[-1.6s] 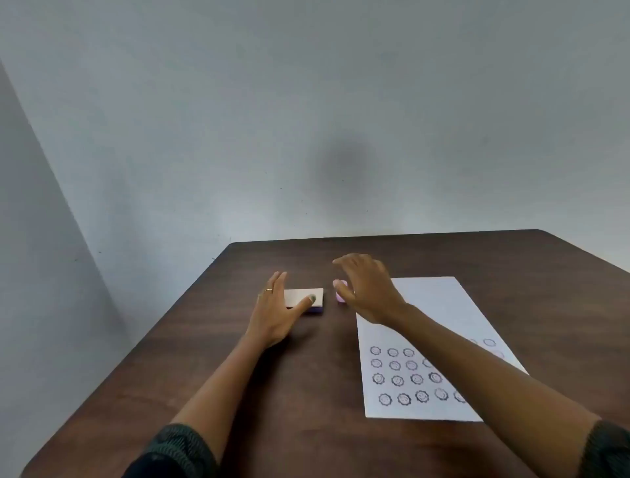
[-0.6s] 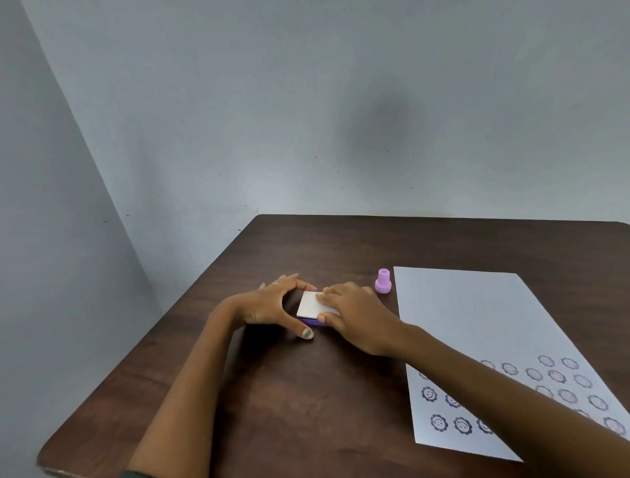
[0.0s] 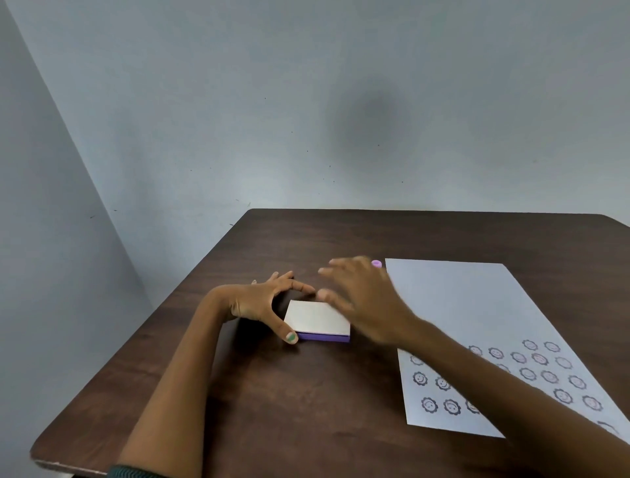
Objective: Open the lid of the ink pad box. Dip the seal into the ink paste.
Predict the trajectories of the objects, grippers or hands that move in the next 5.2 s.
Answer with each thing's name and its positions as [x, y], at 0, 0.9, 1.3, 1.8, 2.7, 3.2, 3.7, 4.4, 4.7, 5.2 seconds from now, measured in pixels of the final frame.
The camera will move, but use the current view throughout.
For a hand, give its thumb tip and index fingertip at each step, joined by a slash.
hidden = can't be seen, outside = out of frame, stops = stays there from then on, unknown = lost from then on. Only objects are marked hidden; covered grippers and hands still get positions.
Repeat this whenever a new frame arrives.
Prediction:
pink seal stamp: [377, 267] [374, 309] [376, 316] [376, 316] [376, 316] [376, 316] [376, 316] [382, 295] [396, 266] [403, 256]
round seal cap with yellow smiley: hidden hidden hidden hidden hidden hidden hidden hidden [386, 267] [397, 255]
left hand: [295, 344]/[316, 294] [297, 346]/[311, 307] [296, 350]/[310, 307] [299, 345]/[310, 306] [302, 341]/[305, 281] [301, 337]/[303, 278] [303, 340]/[307, 279] [314, 270]/[306, 251] [387, 277]/[381, 254] [397, 263]/[395, 239]
right hand: [321, 288]/[318, 266] [364, 306]/[360, 289] [354, 313]/[355, 279] [329, 330]/[324, 302] [334, 263]/[326, 266] [324, 269]/[344, 292] [342, 275]/[350, 282] [374, 298]/[371, 289] [398, 271]/[390, 257] [412, 255]/[396, 246]

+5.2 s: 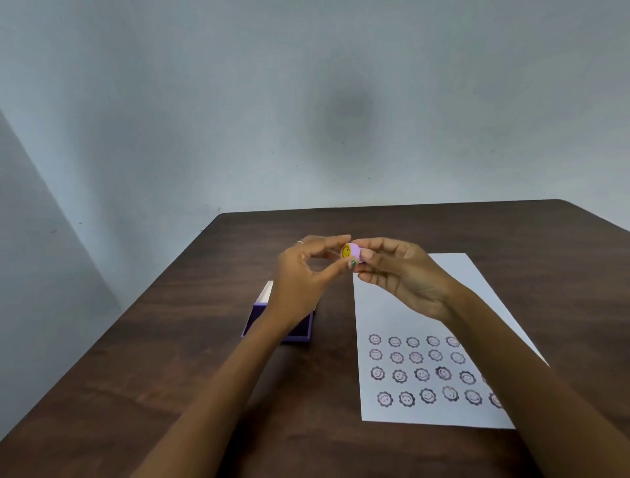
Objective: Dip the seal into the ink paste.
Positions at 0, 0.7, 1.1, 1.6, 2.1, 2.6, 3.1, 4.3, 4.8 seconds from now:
pink seal stamp: [357, 253] [370, 241] [378, 246] [359, 257] [314, 293] [260, 316] [255, 328] [253, 332] [252, 333]
round seal cap with yellow smiley: [346, 252] [327, 244] [342, 308] stops
left hand: [351, 260]/[348, 236] [334, 250]/[330, 234] [352, 306]/[350, 297] [293, 293]/[289, 270] [258, 346]/[263, 302] [252, 358]/[264, 309] stops
right hand: [364, 252]/[351, 244] [373, 243]/[369, 229] [379, 245]/[378, 235] [357, 256]/[360, 244] [312, 293]/[310, 279] [253, 321]/[258, 305] [245, 328]/[243, 312] [251, 325]/[245, 314] [252, 324]/[244, 318]

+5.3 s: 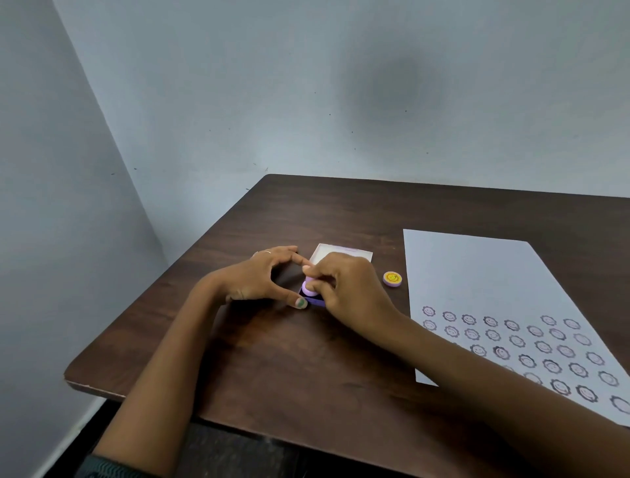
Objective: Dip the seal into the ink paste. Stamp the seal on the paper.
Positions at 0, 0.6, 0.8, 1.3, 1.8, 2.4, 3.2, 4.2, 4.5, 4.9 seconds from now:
pink seal stamp: [310, 286] [309, 287] [310, 285] [309, 287] [352, 242] [487, 229] [540, 302] [529, 308] stops
left hand: [306, 308]/[317, 267] [305, 308]/[317, 267] [305, 307]/[316, 267] [305, 306]/[318, 267] [307, 305]/[320, 263] [358, 246]/[353, 220] [522, 346]/[496, 280] stops
right hand: [312, 274]/[305, 266] [310, 278]/[303, 269] [312, 274]/[306, 266] [310, 279]/[303, 270] [360, 237]/[356, 231] [503, 231]/[489, 215] [538, 300]/[532, 278] [528, 307]/[518, 283] stops

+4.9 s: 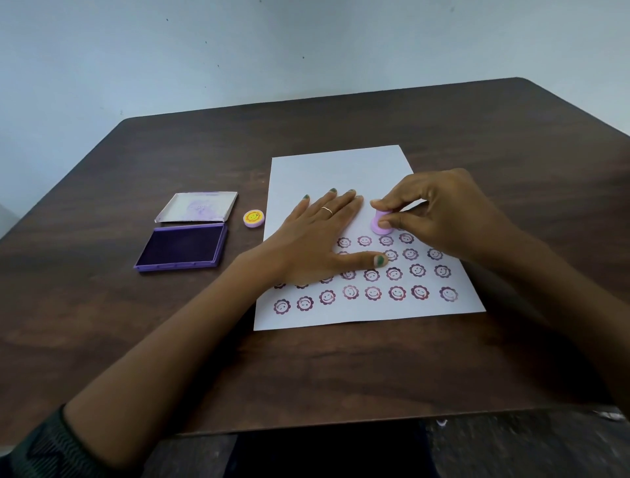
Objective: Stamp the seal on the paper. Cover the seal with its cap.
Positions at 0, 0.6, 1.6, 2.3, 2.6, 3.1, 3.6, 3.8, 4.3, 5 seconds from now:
pink seal stamp: [382, 221] [381, 223] [381, 222] [381, 222] [387, 213] [433, 182] [321, 127] [289, 131] [295, 152] [289, 137]
round seal cap with yellow smiley: [254, 218] [254, 218] [254, 218] [254, 218] [254, 218] [254, 218] [254, 218] [257, 212] [263, 197] [273, 133]
left hand: [376, 258]/[362, 194] [378, 258]/[362, 194] [375, 257]/[362, 193] [374, 258]/[361, 194] [377, 261]/[361, 198] [376, 253]/[362, 190] [277, 203]/[273, 180] [267, 213]/[265, 191] [273, 198]/[268, 192] [272, 134]/[269, 120]
right hand: [379, 219]/[374, 196] [377, 218]/[376, 195] [380, 218]/[377, 195] [381, 216]/[379, 193] [387, 211]/[385, 186] [442, 176]/[440, 163] [326, 120]/[329, 111] [289, 126]/[295, 118] [300, 146]/[305, 135] [296, 133]/[293, 122]

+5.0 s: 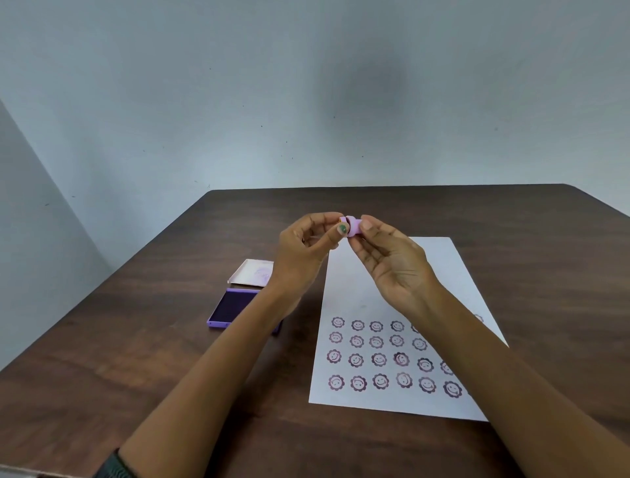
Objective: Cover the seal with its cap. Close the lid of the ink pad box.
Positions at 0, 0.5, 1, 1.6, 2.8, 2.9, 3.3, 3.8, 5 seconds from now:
pink seal stamp: [355, 227] [356, 229] [354, 232] [330, 264] hidden hidden hidden hidden [314, 270]
left hand: [343, 224]/[341, 213] [346, 228]/[340, 215] [346, 227]/[341, 215] [208, 272]/[208, 245] [241, 329]/[239, 256] [242, 328]/[239, 255] [242, 328]/[237, 256] [237, 331]/[239, 259] [225, 337]/[243, 283]
right hand: [363, 225]/[360, 215] [360, 227]/[361, 215] [357, 230]/[358, 218] [333, 260]/[331, 254] [284, 258]/[285, 261] [289, 258]/[287, 261] [279, 252]/[277, 249] [264, 245]/[267, 247] [255, 322]/[245, 310]

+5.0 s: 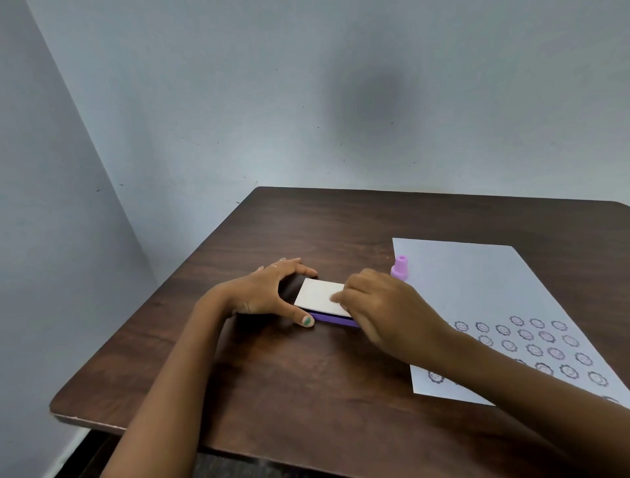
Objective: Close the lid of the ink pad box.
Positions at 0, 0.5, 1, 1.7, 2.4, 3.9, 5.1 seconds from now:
purple ink pad box with white lid: [329, 303] [330, 301] [331, 301] [333, 298] [352, 280] [338, 246] [338, 246]
pink seal stamp: [401, 268] [401, 268] [401, 268] [401, 268] hidden [371, 241] [371, 242]
left hand: [311, 326]/[320, 277] [311, 326]/[320, 282] [312, 325]/[322, 282] [340, 314]/[346, 271] [336, 285]/[346, 257] [338, 251]/[337, 229] [340, 250]/[339, 230]
right hand: [346, 313]/[335, 302] [330, 317]/[327, 273] [333, 314]/[332, 279] [356, 311]/[345, 308] [381, 282]/[365, 272] [368, 238]/[369, 228] [393, 252]/[406, 235]

